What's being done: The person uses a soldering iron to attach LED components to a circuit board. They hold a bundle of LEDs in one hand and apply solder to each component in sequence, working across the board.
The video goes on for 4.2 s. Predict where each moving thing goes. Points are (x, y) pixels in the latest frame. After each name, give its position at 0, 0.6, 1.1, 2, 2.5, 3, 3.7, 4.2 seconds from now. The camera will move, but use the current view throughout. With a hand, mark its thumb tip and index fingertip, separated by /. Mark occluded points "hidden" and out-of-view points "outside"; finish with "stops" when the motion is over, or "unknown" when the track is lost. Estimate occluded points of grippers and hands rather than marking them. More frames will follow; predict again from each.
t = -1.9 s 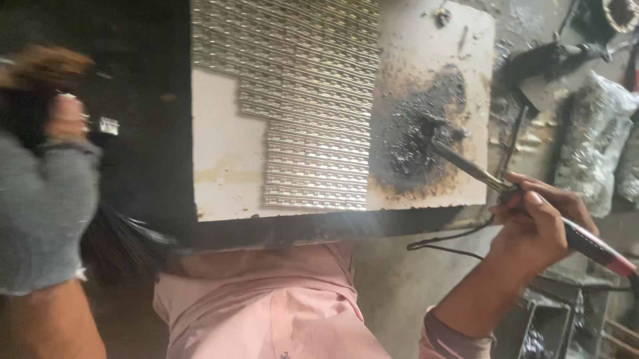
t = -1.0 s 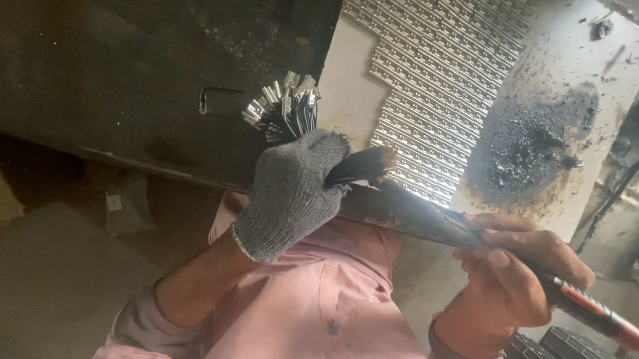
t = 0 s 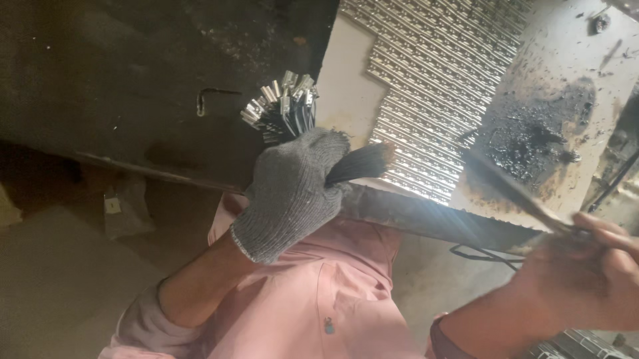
bundle of black wires with metal terminals: (315, 160) (219, 105) (303, 150) (309, 152) (311, 154) (285, 149) (282, 137) (309, 142)
soldering iron with red and black handle: (584, 239) (630, 249) (532, 242) (506, 247) (462, 267) (638, 269) (631, 256) (504, 230)
left hand: (341, 177)/(341, 157) (275, 83)/(261, 85) (338, 143)/(337, 136) (339, 169)/(348, 148) (354, 169)/(348, 147) (308, 159)/(321, 148) (321, 130)/(321, 124) (357, 154)/(346, 131)
right hand: (589, 252)/(594, 243) outside (544, 242)/(542, 238) (524, 251)/(513, 238) (472, 269)/(469, 253) outside outside/(637, 251) (517, 230)/(514, 225)

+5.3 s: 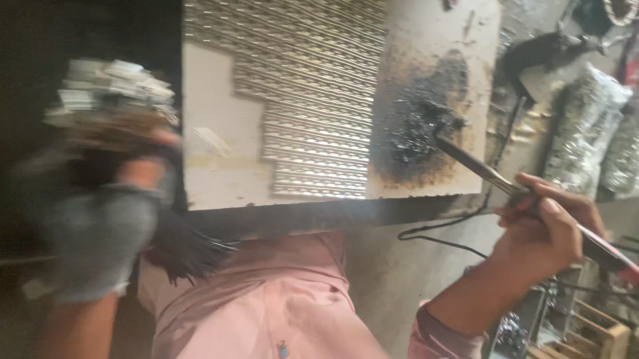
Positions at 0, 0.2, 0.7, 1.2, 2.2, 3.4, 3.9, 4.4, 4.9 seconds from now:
bundle of black wires with metal terminals: (125, 175) (108, 162) (193, 167) (206, 163) (207, 163) (199, 157) (214, 153) (221, 153) (201, 156)
soldering iron with red and black handle: (539, 205) (535, 197) (484, 201) (418, 195) (495, 188) (449, 195) (419, 185) (384, 222) (534, 192)
left hand: (159, 152)/(164, 142) (150, 144)/(146, 130) (231, 146)/(230, 144) (245, 158)/(240, 137) (249, 166)/(238, 135) (239, 140)/(240, 138) (259, 152)/(247, 136) (264, 149)/(254, 129) (237, 151)/(235, 141)
right hand: (557, 214)/(541, 202) (546, 194)/(535, 189) (505, 211)/(495, 195) (428, 193)/(423, 182) (510, 198)/(499, 178) (446, 190)/(457, 194) (430, 183)/(421, 186) (383, 204)/(383, 202) (544, 205)/(537, 196)

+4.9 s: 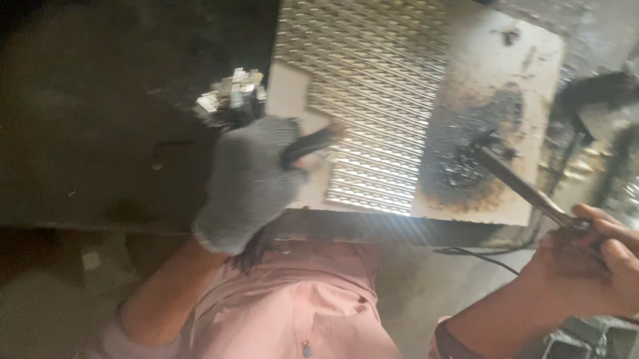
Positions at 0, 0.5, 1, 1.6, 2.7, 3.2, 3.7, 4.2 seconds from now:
bundle of black wires with metal terminals: (268, 160) (235, 142) (267, 150) (282, 150) (172, 114) (259, 146) (277, 140) (282, 141)
soldering iron with red and black handle: (589, 231) (579, 227) (483, 211) (459, 193) (579, 238) (553, 216) (472, 183) (462, 176)
left hand: (298, 158)/(298, 149) (269, 119)/(270, 105) (309, 132)/(313, 131) (318, 149)/(314, 132) (206, 93)/(199, 117) (294, 125)/(303, 120) (312, 125)/(310, 117) (318, 137)/(314, 123)
right hand: (599, 247)/(592, 236) (599, 236)/(584, 225) (500, 215)/(491, 210) (458, 182)/(461, 190) (598, 240)/(583, 228) (579, 229)/(560, 217) (495, 190)/(477, 186) (478, 179)/(461, 166)

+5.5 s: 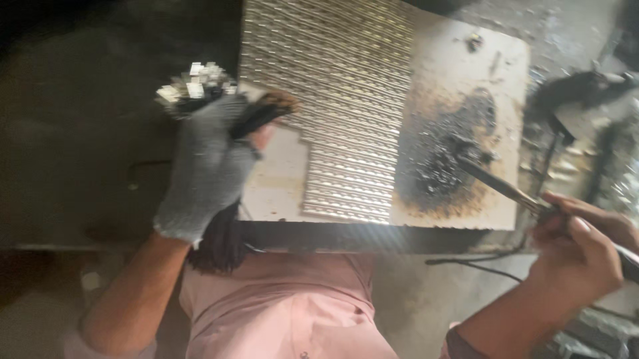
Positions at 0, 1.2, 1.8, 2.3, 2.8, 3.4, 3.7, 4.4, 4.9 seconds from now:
bundle of black wires with metal terminals: (225, 150) (254, 148) (266, 148) (248, 151) (168, 132) (222, 139) (231, 137) (228, 135) (205, 135)
soldering iron with red and black handle: (561, 219) (456, 190) (431, 186) (574, 235) (565, 231) (471, 188) (425, 152) (414, 128) (577, 238)
left hand: (265, 122)/(275, 124) (298, 124)/(286, 130) (304, 138)/(294, 136) (288, 133)/(280, 142) (187, 98)/(193, 97) (261, 107)/(260, 104) (261, 115)/(261, 112) (255, 115)/(271, 86) (228, 111)/(243, 95)
right hand: (582, 233)/(569, 225) (471, 197)/(457, 185) (436, 187)/(431, 176) (603, 245)/(584, 234) (575, 235)/(564, 224) (490, 197)/(483, 189) (413, 152)/(427, 146) (417, 125)/(406, 126) (599, 247)/(586, 239)

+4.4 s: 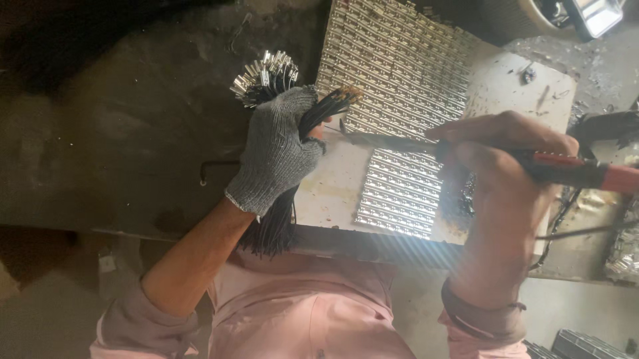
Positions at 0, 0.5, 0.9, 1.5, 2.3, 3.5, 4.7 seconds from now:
bundle of black wires with metal terminals: (290, 142) (271, 140) (249, 133) (287, 148) (312, 153) (253, 141) (321, 153)
soldering iron with red and black handle: (479, 156) (606, 270) (589, 252) (513, 225) (480, 188) (591, 257) (490, 194)
left hand: (317, 125)/(337, 100) (294, 120)/(310, 106) (279, 102)/(280, 95) (334, 125)/(336, 116) (344, 146)/(335, 139) (279, 120)/(279, 115) (363, 146)/(354, 141)
right hand: (484, 154)/(470, 152) (628, 281)/(615, 272) (607, 262)/(595, 252) (531, 235)/(515, 221) (483, 190)/(471, 172) (605, 266)/(593, 255) (510, 196)/(499, 195)

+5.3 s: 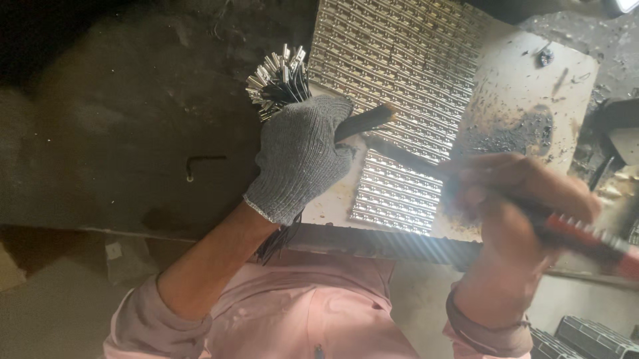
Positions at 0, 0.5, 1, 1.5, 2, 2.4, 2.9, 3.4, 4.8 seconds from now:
bundle of black wires with metal terminals: (315, 142) (277, 142) (237, 128) (271, 130) (283, 129) (288, 130) (272, 125) (192, 96) (295, 150)
soldering iron with red and black handle: (489, 191) (607, 266) (603, 257) (531, 213) (484, 162) (472, 174) (636, 259) (599, 253) (488, 179)
left hand: (351, 134)/(342, 132) (310, 123)/(322, 119) (268, 92)/(266, 94) (318, 101)/(322, 91) (316, 105)/(312, 109) (316, 118)/(316, 98) (310, 106)/(325, 86) (209, 55)/(227, 59) (330, 141)/(322, 141)
right hand: (487, 189)/(479, 177) (626, 280)/(612, 269) (620, 264)/(609, 252) (557, 229)/(543, 222) (485, 157)/(492, 156) (468, 172)/(460, 155) outside (619, 263)/(605, 256) (482, 169)/(490, 171)

